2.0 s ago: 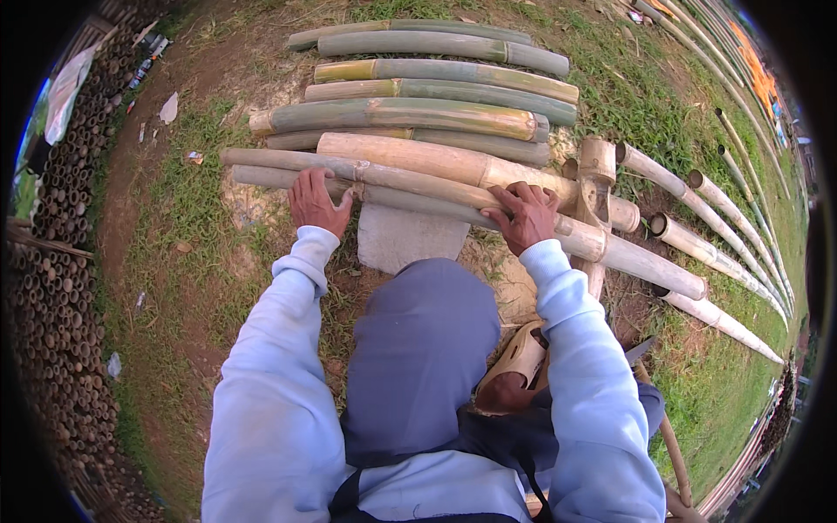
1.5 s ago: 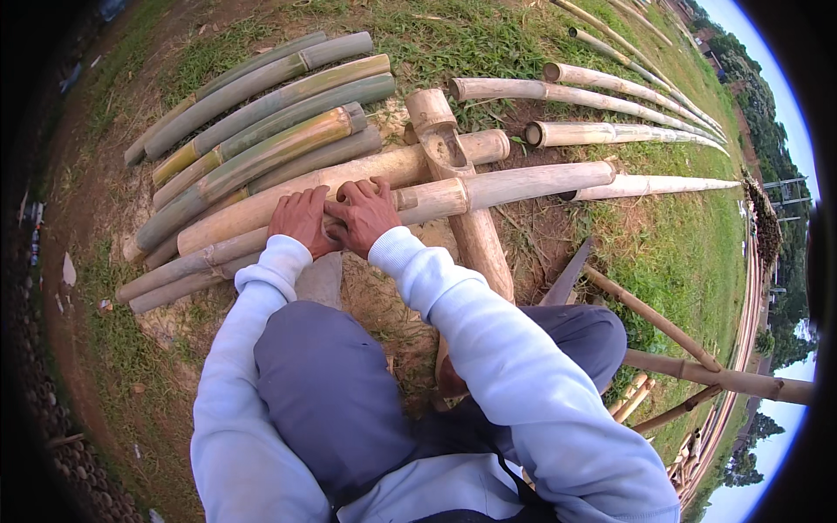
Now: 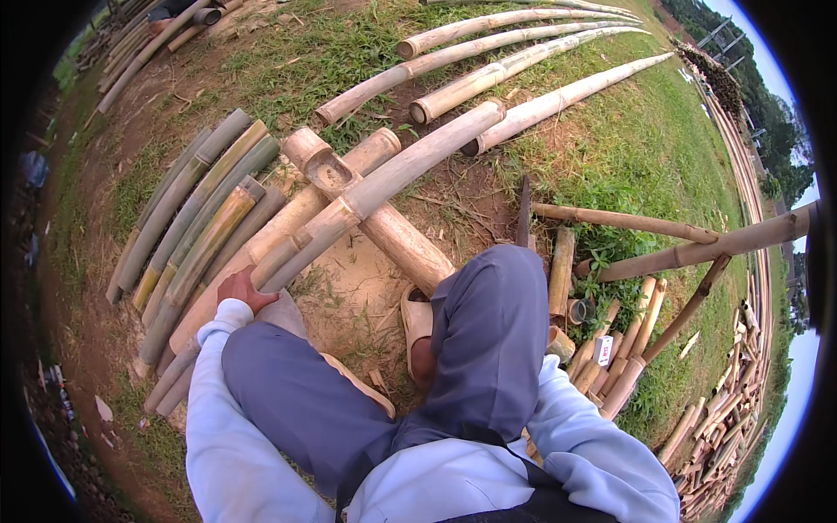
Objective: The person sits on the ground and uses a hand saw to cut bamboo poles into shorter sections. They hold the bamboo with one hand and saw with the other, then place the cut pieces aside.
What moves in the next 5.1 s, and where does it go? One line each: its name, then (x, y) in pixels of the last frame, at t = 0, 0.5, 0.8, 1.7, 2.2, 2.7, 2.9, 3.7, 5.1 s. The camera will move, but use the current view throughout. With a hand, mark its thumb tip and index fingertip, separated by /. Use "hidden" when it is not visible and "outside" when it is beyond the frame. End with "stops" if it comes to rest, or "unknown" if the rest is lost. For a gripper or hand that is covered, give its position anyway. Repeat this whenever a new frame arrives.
hand saw: (523, 225) (691, 240) (706, 200) (371, 304) (370, 310) (377, 315) (327, 237) (381, 321) (339, 244)
thick grey bamboo pole: (303, 255) (308, 246) (302, 251) (303, 265) (304, 267) (307, 265) (308, 261) (307, 269) (289, 278)
left hand: (276, 296)/(251, 265) (278, 287)/(258, 255) (279, 288)/(257, 255) (281, 297)/(259, 265) (283, 297)/(261, 269) (284, 298)/(262, 271) (285, 294)/(264, 267) (284, 300)/(263, 273) (256, 294)/(234, 283)
right hand: (528, 292)/(533, 286) (688, 332)/(693, 325) (709, 355)/(717, 331) (417, 377)/(422, 366) (414, 381)/(409, 363) (426, 390)/(418, 373) (375, 322)/(377, 314) (436, 400)/(432, 389) (378, 316)/(378, 307)

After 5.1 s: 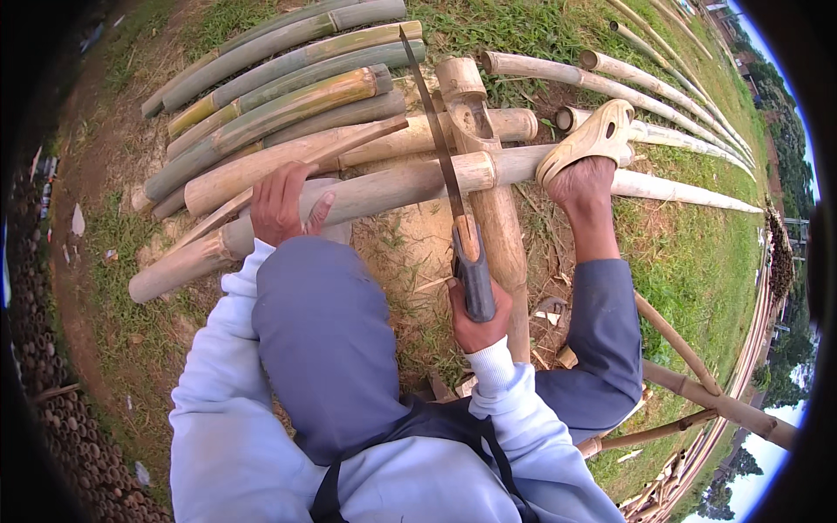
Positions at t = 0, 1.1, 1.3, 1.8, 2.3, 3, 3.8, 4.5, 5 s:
hand saw: (452, 190) (445, 168) (460, 253) (447, 192) (447, 184) (470, 291) (457, 209) (447, 171) (451, 168)
thick grey bamboo pole: (379, 192) (390, 173) (388, 171) (393, 173) stops
thin tan bamboo strip: (275, 180) (297, 140) stops
left hand: (331, 188)/(311, 162) (357, 199)/(347, 163) (353, 200)/(342, 165) (353, 201)/(344, 166) (355, 196)/(343, 159) (352, 204)/(341, 169) (353, 201)/(345, 164) (350, 195)/(344, 158) (355, 202)/(349, 161)
right hand: (451, 285)/(456, 276) (441, 268)/(450, 257) (455, 357)/(462, 342) (446, 299)/(454, 298) (447, 295)/(457, 299) (465, 392)/(470, 383) (466, 323)/(473, 316) (455, 283)/(462, 282) (458, 277)/(464, 274)

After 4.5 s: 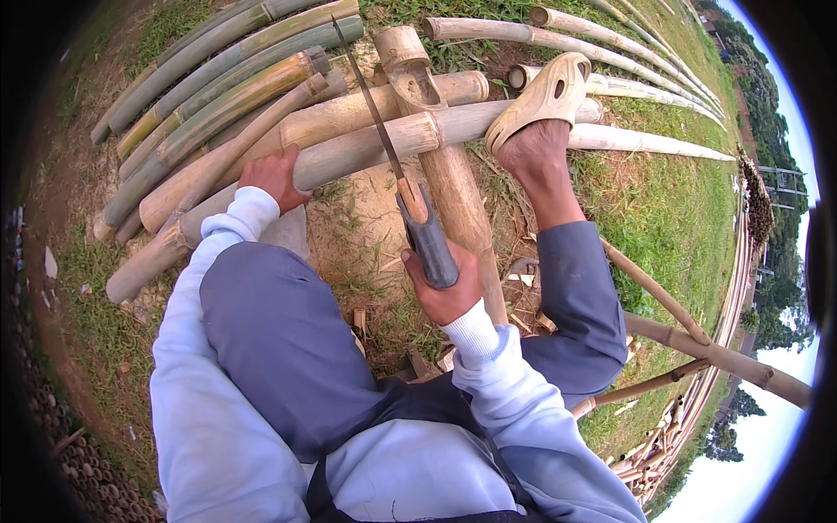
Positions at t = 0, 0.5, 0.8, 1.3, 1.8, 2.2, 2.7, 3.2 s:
hand saw: (391, 153) (395, 149) (440, 282) (441, 283) (440, 285) (403, 184) (398, 161) (389, 144)
right hand: (413, 267)/(420, 264) (416, 261)/(422, 256) (455, 376)/(457, 363) (458, 382)/(459, 366) (455, 381)/(458, 366) (424, 292)/(431, 286) (419, 273)/(428, 271) (407, 244)/(418, 246)

